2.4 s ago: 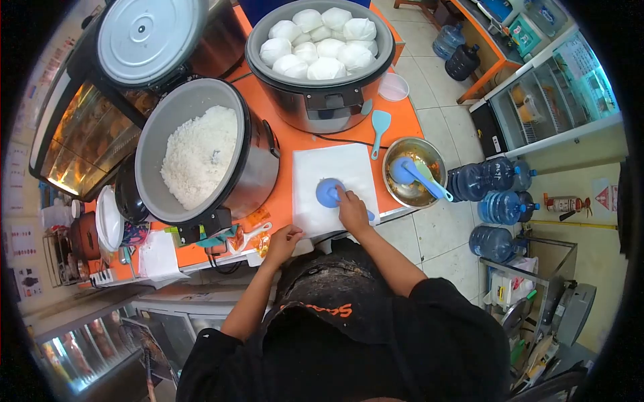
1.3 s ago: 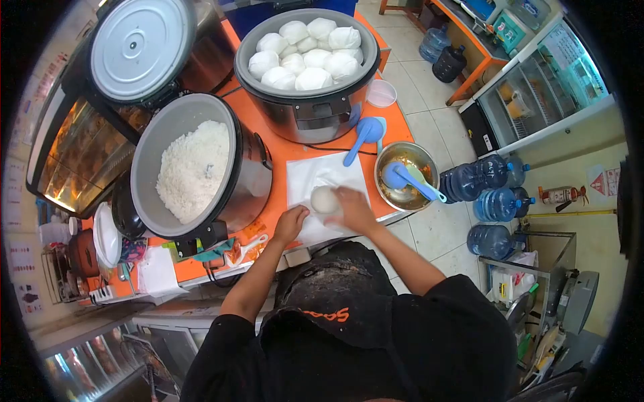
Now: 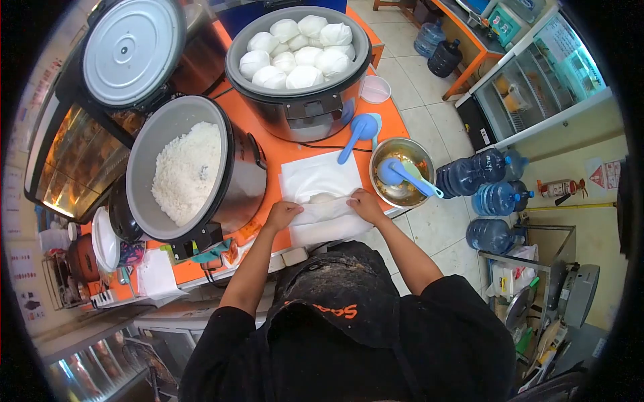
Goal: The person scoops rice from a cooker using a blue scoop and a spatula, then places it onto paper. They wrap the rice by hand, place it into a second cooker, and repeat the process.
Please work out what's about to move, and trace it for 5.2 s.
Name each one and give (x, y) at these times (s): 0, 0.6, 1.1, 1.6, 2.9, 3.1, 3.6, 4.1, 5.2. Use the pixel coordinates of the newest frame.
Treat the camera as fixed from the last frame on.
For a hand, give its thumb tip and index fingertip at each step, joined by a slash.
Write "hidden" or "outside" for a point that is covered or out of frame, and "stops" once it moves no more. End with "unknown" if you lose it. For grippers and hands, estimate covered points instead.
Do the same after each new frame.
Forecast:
rice ball with white paper wrapper: (324, 205) (320, 201) (323, 201) (322, 202) (323, 206) (322, 205) (322, 206) (322, 209) (309, 199)
left hand: (303, 210)/(299, 210) (304, 181)/(304, 171) (306, 178)/(304, 175) (303, 191)/(302, 185) (309, 217)/(305, 198) (308, 216)/(306, 201) (310, 217)/(312, 195) (313, 221)/(319, 197) (288, 202)/(298, 177)
right hand: (348, 204)/(352, 201) (333, 202)/(329, 191) (331, 169)/(329, 149) (343, 184)/(336, 182) (341, 213)/(337, 201) (342, 209)/(339, 205) (339, 203)/(340, 200) (337, 202)/(338, 202) (318, 171)/(297, 181)

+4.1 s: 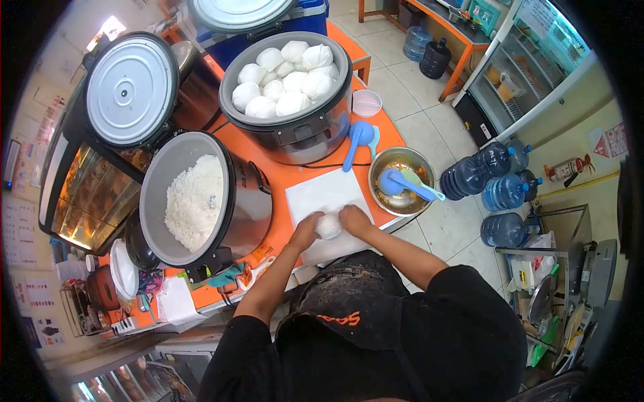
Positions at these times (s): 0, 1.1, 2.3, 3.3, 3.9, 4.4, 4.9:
blue rice scoop: (359, 137) (359, 137) (359, 137) (359, 137) (360, 133) (274, 195) (145, 200)
rice ball with white paper wrapper: (328, 226) (307, 218) (276, 79) stops
left hand: (320, 238)/(324, 215) (289, 223)/(294, 198) (276, 227)/(282, 220) (323, 225)/(312, 200) (316, 214)/(312, 202) (299, 225)/(298, 213) (141, 228)/(133, 213)
right hand: (341, 218)/(343, 218) (314, 191)/(296, 202) (275, 79)/(280, 61) (267, 55)/(272, 34) (354, 147)/(370, 141) (303, 228)/(293, 218) (365, 142)/(374, 122)

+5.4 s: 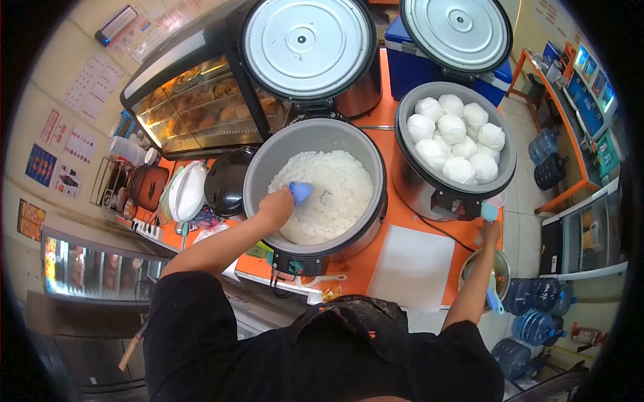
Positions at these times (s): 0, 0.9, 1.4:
blue rice scoop: (299, 192) (333, 207) (342, 221)
teal rice spatula: (489, 212) (397, 241) (390, 230)
left hand: (285, 198)/(284, 194) (312, 210)/(318, 197) (317, 221)/(324, 219)
right hand: (484, 219)/(489, 220) (386, 259)/(392, 252) (367, 253)/(379, 243)

